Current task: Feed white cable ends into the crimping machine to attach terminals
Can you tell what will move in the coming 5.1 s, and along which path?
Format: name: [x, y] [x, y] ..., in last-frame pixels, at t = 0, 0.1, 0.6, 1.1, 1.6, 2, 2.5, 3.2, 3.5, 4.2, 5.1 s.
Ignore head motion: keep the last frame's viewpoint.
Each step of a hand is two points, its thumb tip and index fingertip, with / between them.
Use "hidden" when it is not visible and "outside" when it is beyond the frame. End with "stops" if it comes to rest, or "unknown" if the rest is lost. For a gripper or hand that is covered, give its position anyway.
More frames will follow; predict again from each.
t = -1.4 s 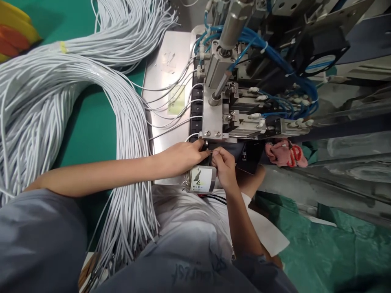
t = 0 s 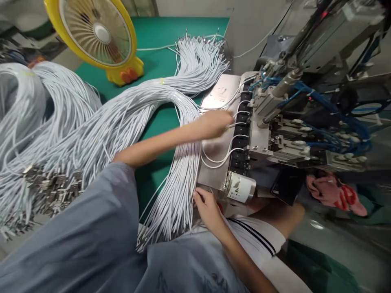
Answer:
white cable: hidden hidden hidden hidden hidden [235, 204] [262, 193] [255, 196] [257, 193] [253, 175] [245, 167]
white cable: [231, 125] [191, 97] [183, 85] hidden hidden hidden hidden hidden hidden hidden hidden
left hand: [214, 127]/[221, 129] [182, 102]/[191, 102] [173, 94]/[186, 92] [173, 103]/[190, 91] [272, 179]/[282, 183] [258, 211]/[261, 199] [265, 198]/[261, 198] [257, 198]/[258, 201] [257, 197]/[258, 202] [247, 176]/[243, 180] [237, 168]/[242, 167]

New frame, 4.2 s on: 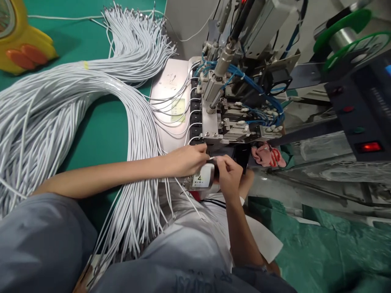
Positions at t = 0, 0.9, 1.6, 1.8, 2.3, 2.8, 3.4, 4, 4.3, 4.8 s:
white cable: [211, 159] [206, 153] [194, 138] stops
white cable: hidden hidden [188, 198] [212, 191] [216, 182] [215, 182] [214, 174] [207, 153] stops
left hand: [206, 162]/[204, 166] [198, 155]/[203, 153] [202, 167]/[203, 167] [215, 201]/[218, 197] [215, 185]/[217, 188] [213, 185]/[213, 190] [209, 173]/[209, 179] [203, 155]/[199, 156] [197, 155]/[206, 151] [196, 155]/[204, 152]
right hand: [218, 158]/[213, 165] [211, 149]/[211, 158] [191, 206]/[189, 203] [213, 194]/[212, 194] [224, 185]/[219, 184] [218, 182]/[216, 183] [218, 174]/[215, 181] [215, 151]/[211, 158] [213, 150]/[212, 160] [211, 149]/[211, 158]

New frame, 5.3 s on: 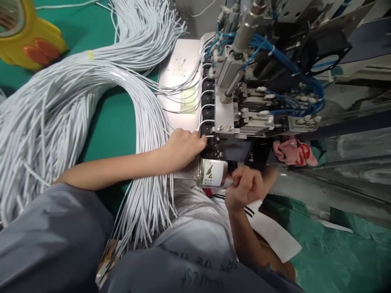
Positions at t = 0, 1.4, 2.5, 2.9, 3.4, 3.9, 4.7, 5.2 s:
white cable: hidden [228, 179] [221, 150] [220, 149] [221, 148] [221, 148] [206, 134] [206, 132]
left hand: [194, 141]/[197, 142] [224, 182]/[229, 187] [212, 151]/[209, 154] [206, 151]/[217, 148] [208, 151]/[216, 147] [208, 151]/[216, 147] [193, 139]/[200, 136] [226, 209]/[229, 198]
right hand: [247, 169]/[237, 181] [231, 182]/[228, 182] [231, 148]/[226, 151] [225, 145]/[224, 153] [225, 145]/[224, 154] [225, 146]/[224, 152] [217, 178]/[212, 179] [207, 203]/[201, 201]

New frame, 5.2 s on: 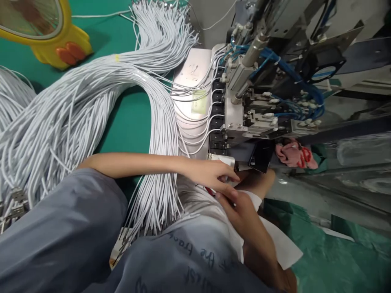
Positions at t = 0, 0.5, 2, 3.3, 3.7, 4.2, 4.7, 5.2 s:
white cable: [216, 192] [240, 182] [228, 148] [229, 148] [229, 148] [228, 147] [221, 144] [222, 133]
left hand: [237, 198]/[237, 190] [243, 188]/[235, 188] [217, 148]/[215, 151] [217, 148]/[222, 146] [217, 148]/[223, 147] [216, 147]/[223, 146] [206, 142]/[207, 145] [213, 134]/[211, 139]
right hand: [217, 194]/[210, 193] [244, 183]/[240, 179] [239, 146]/[233, 151] [238, 150]/[232, 146] [236, 150]/[231, 147] [232, 143]/[232, 152] [247, 149]/[242, 159] [177, 179]/[173, 180]

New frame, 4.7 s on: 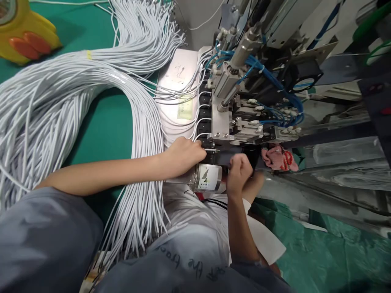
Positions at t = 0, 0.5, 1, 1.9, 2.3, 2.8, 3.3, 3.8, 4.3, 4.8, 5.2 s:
white cable: [209, 151] [209, 139] [203, 137] stops
white cable: hidden [163, 189] [189, 204] [224, 184] [223, 181] [221, 172] [216, 154] [216, 153] [217, 153] [216, 152] [209, 152]
left hand: [193, 149]/[194, 152] [199, 142]/[198, 146] [220, 218]/[223, 211] [222, 185]/[216, 192] [220, 184]/[217, 188] [218, 175]/[212, 181] [203, 153]/[208, 152] [205, 154]/[214, 151] [206, 153]/[212, 152] [204, 154]/[211, 151] [193, 151]/[192, 157]
right hand: [234, 156]/[229, 166] [161, 191]/[158, 191] [191, 206]/[191, 215] [228, 186]/[220, 180] [225, 180]/[222, 187] [227, 170]/[222, 180] [224, 152]/[220, 158] [221, 151]/[220, 160] [222, 148]/[219, 153] [220, 149]/[220, 159] [234, 154]/[229, 163]

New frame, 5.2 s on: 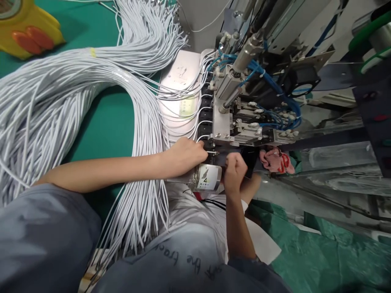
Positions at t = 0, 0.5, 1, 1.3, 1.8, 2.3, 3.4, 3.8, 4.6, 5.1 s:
white cable: [210, 152] [213, 143] [203, 137] stops
white cable: hidden [168, 187] [205, 198] [216, 190] [174, 196] [188, 192] [225, 187] [224, 186] [223, 164] [218, 154]
left hand: [195, 151]/[193, 157] [203, 150]/[202, 152] [225, 197]/[227, 192] [222, 196]/[223, 193] [224, 188]/[223, 190] [223, 192]/[223, 192] [224, 191]/[223, 194] [222, 188]/[220, 195] [217, 167]/[212, 171] [205, 156]/[212, 155]
right hand: [234, 154]/[229, 164] [168, 190]/[164, 195] [200, 197]/[199, 202] [214, 196]/[215, 198] [172, 194]/[169, 194] [186, 192]/[185, 198] [228, 187]/[225, 185] [226, 185]/[223, 186] [230, 165]/[222, 166] [221, 151]/[220, 158]

